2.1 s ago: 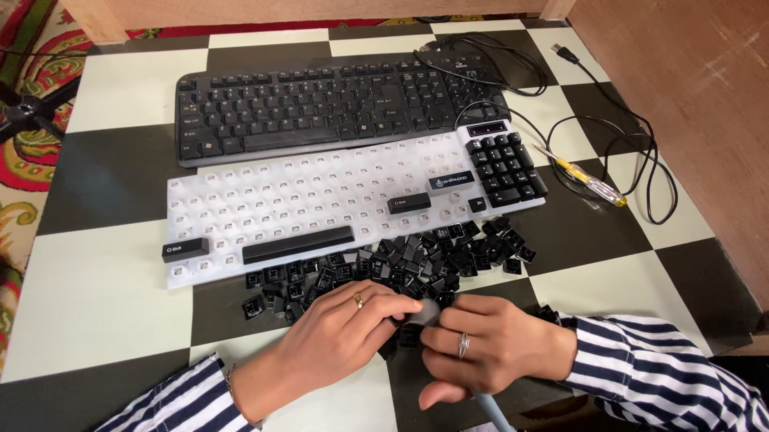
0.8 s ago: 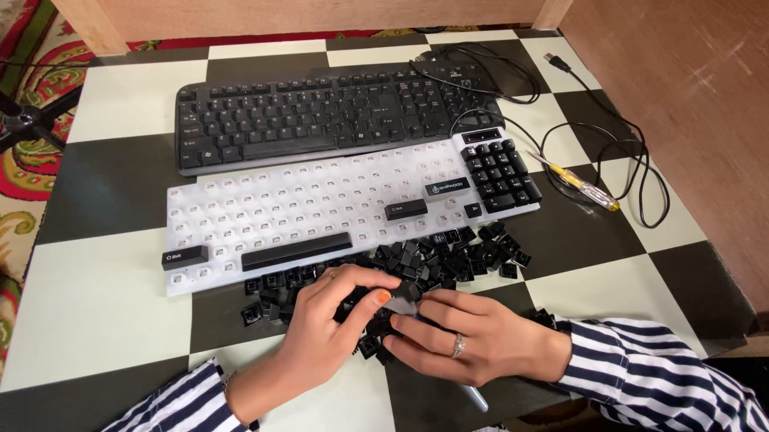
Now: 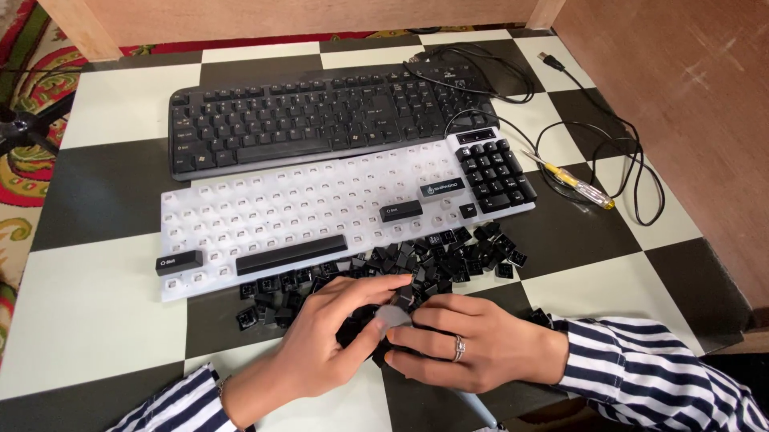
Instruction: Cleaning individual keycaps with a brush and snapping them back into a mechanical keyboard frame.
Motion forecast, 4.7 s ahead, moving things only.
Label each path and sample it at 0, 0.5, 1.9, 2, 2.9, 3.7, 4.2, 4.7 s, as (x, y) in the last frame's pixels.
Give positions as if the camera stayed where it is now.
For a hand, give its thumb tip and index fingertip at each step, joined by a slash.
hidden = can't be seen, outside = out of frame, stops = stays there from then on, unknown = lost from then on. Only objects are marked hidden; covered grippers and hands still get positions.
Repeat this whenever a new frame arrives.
blue-handled brush: (441, 370) (454, 347) (449, 339) (447, 344) (447, 348) (451, 339) (457, 333) (449, 310)
black Enter keycap: (398, 300) (395, 301) (388, 288) (386, 285) (390, 284) (387, 283) (388, 277) (392, 302)
left hand: (376, 323)/(402, 278) (388, 324)/(397, 276) (378, 308)/(391, 269) (374, 302)/(387, 265) (380, 305)/(391, 266) (376, 302)/(384, 261) (375, 299)/(384, 252) (388, 317)/(384, 294)
right hand: (416, 361)/(391, 355) (426, 348)/(410, 332) (431, 350)/(411, 332) (424, 357)/(409, 341) (417, 358)/(405, 340) (418, 355)/(409, 331) (426, 336)/(415, 322) (414, 321)/(403, 285)

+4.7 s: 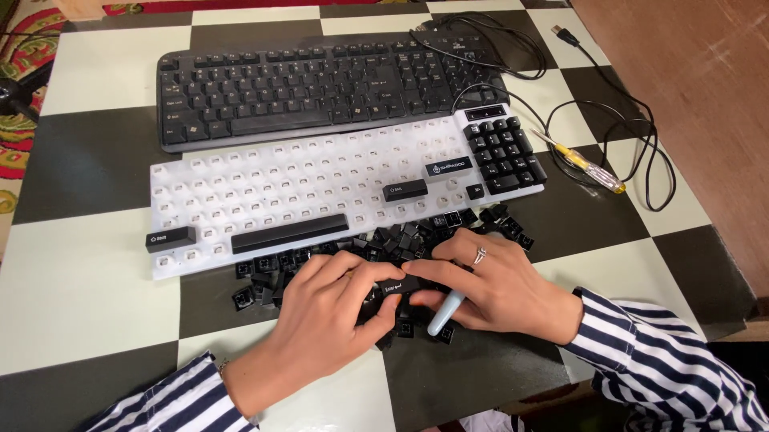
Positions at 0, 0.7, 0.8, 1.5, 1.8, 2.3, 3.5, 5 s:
blue-handled brush: (457, 295) (453, 181) (450, 166) (451, 157) (451, 156) (452, 166) (596, 322) hidden
black Enter keycap: (399, 286) (407, 189) (400, 175) (397, 172) (401, 175) stops
left hand: (394, 301)/(391, 277) (380, 192)/(389, 179) (385, 175)/(389, 166) (379, 177)/(381, 173) (382, 186)/(385, 176) (383, 186)/(387, 178) (373, 268)/(369, 236) (369, 259)/(366, 232)
right hand: (420, 305)/(410, 269) (434, 199)/(421, 171) (423, 185)/(416, 157) (418, 173)/(411, 156) (417, 173)/(411, 160) (421, 178)/(417, 163) (522, 284)/(520, 266) unknown

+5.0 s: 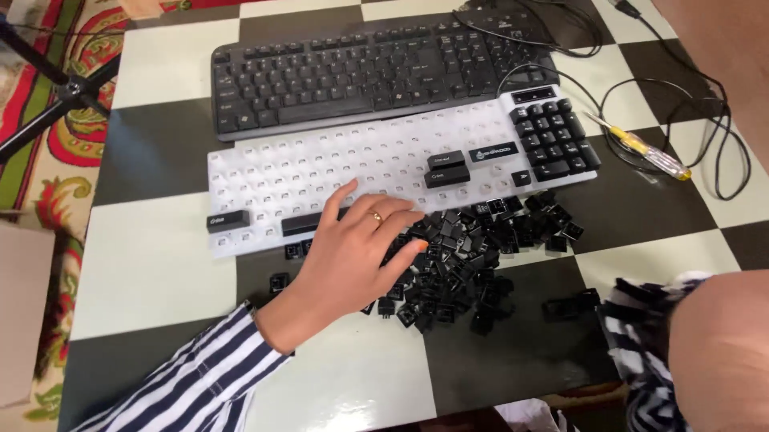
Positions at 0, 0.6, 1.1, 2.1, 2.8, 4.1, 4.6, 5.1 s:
blue-handled brush: hidden (552, 211) (556, 222) (599, 242) (517, 261) (508, 244) (552, 202) (567, 278)
white keyboard frame: (396, 172) (396, 172) (396, 172) (396, 172) (396, 172) (396, 172) (408, 182) (417, 193)
pile of black keycaps: (439, 262) (439, 262) (439, 262) (461, 261) (433, 267) (397, 261) (407, 259) (418, 267)
left hand: (418, 244)/(415, 217) (445, 381)/(441, 363) (472, 426)/(479, 419) (470, 347)/(455, 246) (448, 322)/(434, 235) (446, 299)/(436, 230) (446, 299)/(417, 221) (449, 308)/(423, 226)

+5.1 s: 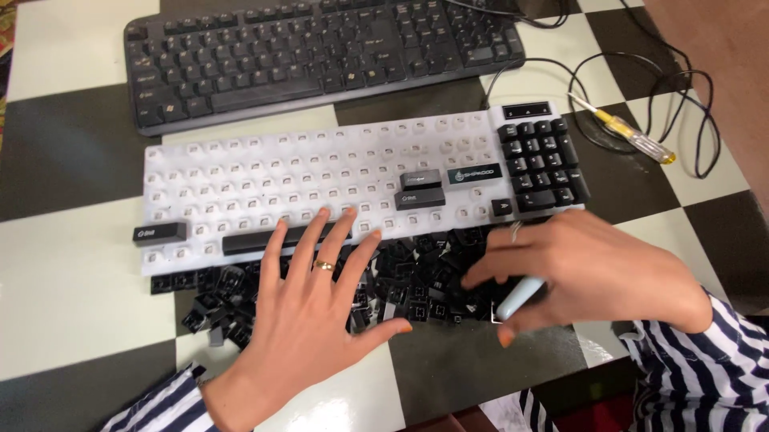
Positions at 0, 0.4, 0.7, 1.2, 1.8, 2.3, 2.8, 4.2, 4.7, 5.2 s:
blue-handled brush: (531, 283) (515, 275) (506, 232) (468, 275) (486, 302) (487, 372) (467, 355) (473, 352) (475, 356) (474, 346)
black Backspace keycap: hidden hidden (444, 258) (418, 320) (395, 324) (383, 301) (389, 310) (393, 308) stops
pile of black keycaps: (367, 282) (365, 287) (352, 300) stops
left hand: (405, 324)/(370, 233) (411, 333)/(396, 254) (414, 339)/(400, 265) (412, 345)/(410, 298) (408, 345)/(402, 299) (395, 320)/(379, 275) (395, 336)/(397, 287) (398, 336)/(400, 283) (400, 339)/(393, 288) (402, 345)/(394, 289)
right hand: (498, 328)/(466, 275) (488, 312)/(462, 274) (466, 240)/(434, 248) (427, 285)/(418, 306) (437, 301)/(418, 292) outside/(434, 361) (441, 420)/(435, 350) (430, 385)/(422, 339) (428, 378)/(423, 347) (432, 378)/(423, 348)

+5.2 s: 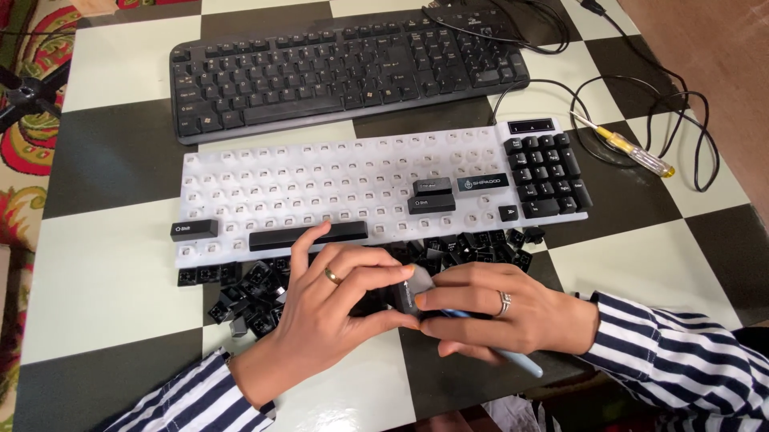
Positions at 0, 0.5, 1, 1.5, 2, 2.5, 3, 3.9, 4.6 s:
blue-handled brush: (475, 324) (459, 338) (454, 323) (460, 283) (480, 230) (479, 217) (479, 201) (449, 291) (446, 305)
black Backspace keycap: (405, 295) (391, 293) (390, 285) (392, 280) (393, 285) (393, 284) (394, 287) (381, 270) (382, 275)
left hand: (411, 326)/(403, 273) (401, 310)/(406, 266) (400, 310)/(388, 267) (402, 307)/(386, 267) (405, 310)/(387, 271) (404, 311)/(387, 271) (404, 312)/(389, 271) (392, 294)/(385, 245) (395, 304)/(383, 258)
right hand: (438, 354)/(429, 325) (433, 369)/(421, 339) (431, 352)/(412, 331) (454, 327)/(416, 303) (466, 237)/(440, 214) (478, 228)/(443, 203) (448, 213)/(434, 183) (425, 321)/(412, 297) (430, 328)/(413, 314)

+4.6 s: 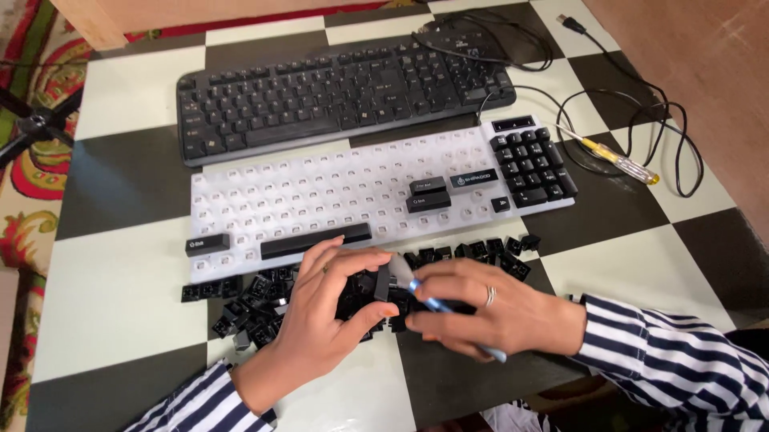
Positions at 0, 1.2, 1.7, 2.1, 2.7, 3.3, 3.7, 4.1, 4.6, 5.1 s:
blue-handled brush: (445, 310) (446, 315) (453, 324) (474, 336) (456, 304) (473, 292) (459, 340) (453, 334) (443, 339) (433, 342)
black Backspace keycap: (382, 282) (385, 286) (391, 286) (395, 284) (415, 288) (392, 282) (386, 288) (388, 297) (386, 293) (386, 290)
left hand: (395, 310)/(383, 265) (396, 314)/(386, 265) (401, 317)/(387, 263) (395, 309)/(390, 268) (396, 306)/(404, 295) (396, 300)/(397, 265) (382, 300)/(374, 288) (388, 309)/(388, 278) (381, 303)/(391, 271) (379, 303)/(388, 272)
right hand: (430, 334)/(413, 320) (436, 334)/(415, 320) (439, 339)/(421, 327) (443, 364)/(444, 336) (430, 329)/(421, 308) (438, 307)/(439, 290) (429, 378)/(429, 345) (419, 361)/(422, 344) (437, 361)/(430, 355) (438, 364)/(427, 363)

